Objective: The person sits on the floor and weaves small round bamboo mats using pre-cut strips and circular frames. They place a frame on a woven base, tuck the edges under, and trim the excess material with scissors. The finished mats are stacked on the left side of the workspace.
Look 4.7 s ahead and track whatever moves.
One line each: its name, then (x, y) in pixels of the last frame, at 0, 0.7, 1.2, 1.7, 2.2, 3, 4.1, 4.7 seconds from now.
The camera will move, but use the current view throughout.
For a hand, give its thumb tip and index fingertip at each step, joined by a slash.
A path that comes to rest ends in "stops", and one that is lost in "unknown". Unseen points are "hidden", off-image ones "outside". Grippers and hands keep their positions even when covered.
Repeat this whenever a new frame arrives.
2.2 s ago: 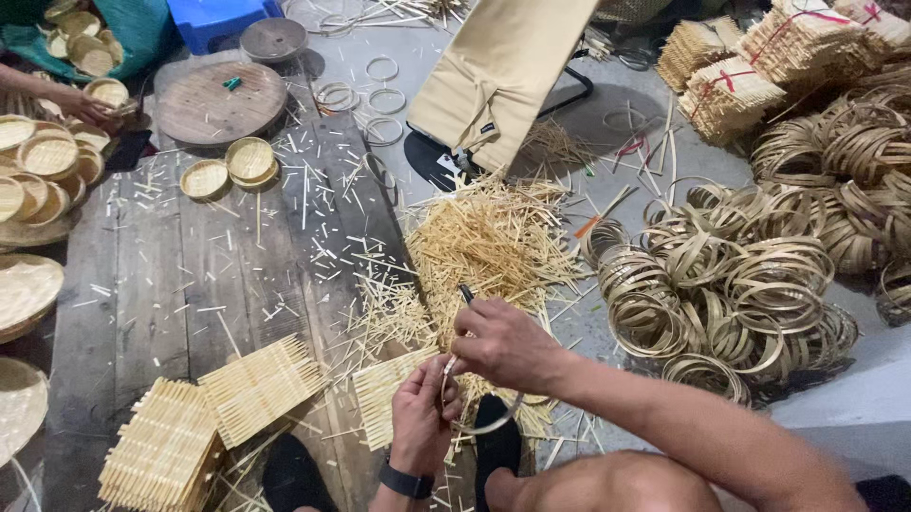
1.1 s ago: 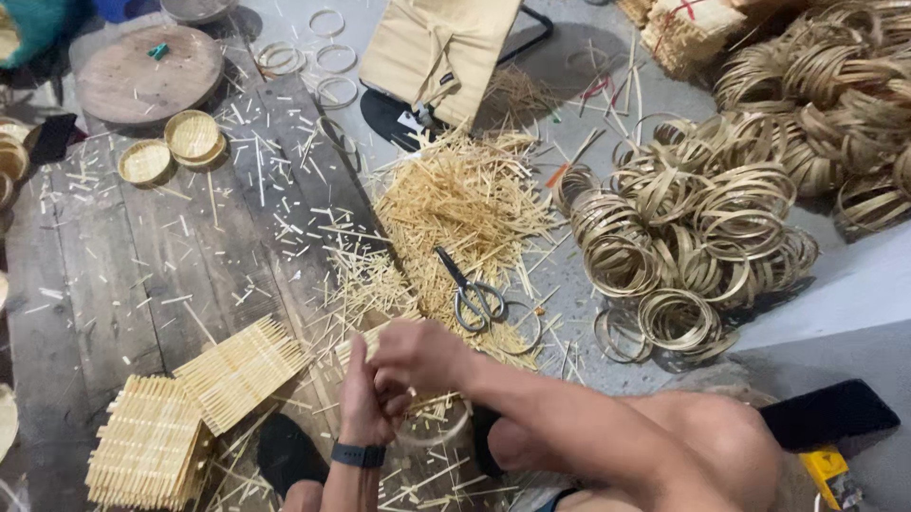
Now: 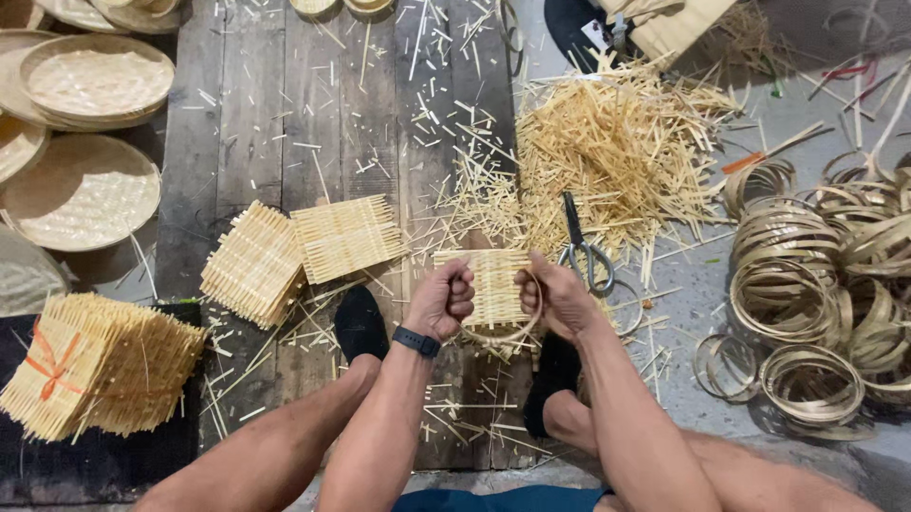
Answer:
thin bamboo ring frame: (497, 303) (489, 287) (492, 284) (491, 288) (493, 291) (506, 274) stops
square woven bamboo mat: (491, 287) (491, 287) (491, 287) (491, 287) (491, 287) (529, 257) (531, 267) (525, 271)
left hand: (463, 257)/(460, 276) (459, 285)/(453, 280) (463, 281)/(455, 278) (462, 287)/(454, 281) (462, 285)/(455, 284) (501, 239)/(502, 235) (506, 238)/(502, 247) (486, 255)/(478, 255)
right hand: (536, 256)/(524, 277) (518, 277)/(523, 273) (521, 272)/(526, 270) (519, 277)/(524, 274) (522, 283)/(528, 280) (496, 300)/(493, 314) (527, 248)/(540, 268) (518, 243)/(525, 245)

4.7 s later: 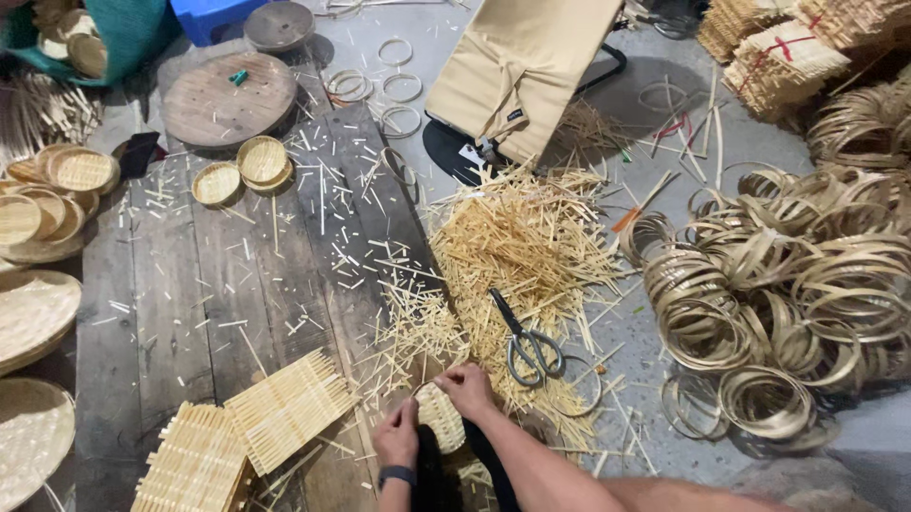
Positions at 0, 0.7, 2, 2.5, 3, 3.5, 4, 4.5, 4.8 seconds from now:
thin bamboo ring frame: (438, 411) (424, 384) (429, 412) (432, 412) (437, 412) (433, 414) stops
square woven bamboo mat: (438, 415) (425, 388) (432, 411) (435, 410) (439, 412) (435, 414) stops
large metal scissors: (522, 337) (522, 337) (522, 383) (502, 411) (499, 406) (504, 400) (492, 396) stops
left hand: (412, 401)/(406, 402) (428, 409)/(424, 400) (439, 437)/(421, 399) (434, 434)/(427, 400) (438, 436)/(433, 399) (443, 426)/(422, 401) (433, 435)/(433, 405) (442, 431)/(441, 403) (442, 437)/(432, 405)
right hand: (436, 379)/(444, 378) (550, 345)/(555, 338) (519, 409)/(536, 412) (494, 433)/(517, 444) (514, 414)/(521, 399) (514, 404)/(521, 391) (502, 409)/(514, 389) stops

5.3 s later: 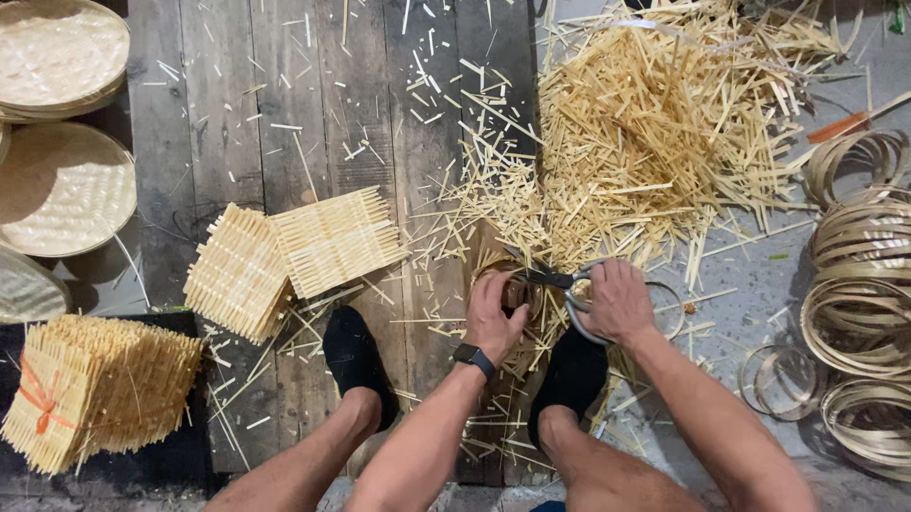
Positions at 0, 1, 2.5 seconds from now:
thin bamboo ring frame: (504, 292) (501, 297) (515, 322)
square woven bamboo mat: (505, 293) (502, 299) (515, 325)
large metal scissors: (569, 283) (572, 287) (602, 263)
left hand: (521, 307)/(506, 271) (518, 314)/(516, 283) (497, 295)/(495, 286)
right hand: (579, 299)/(600, 278) (582, 304)/(606, 282) (537, 302)/(539, 297)

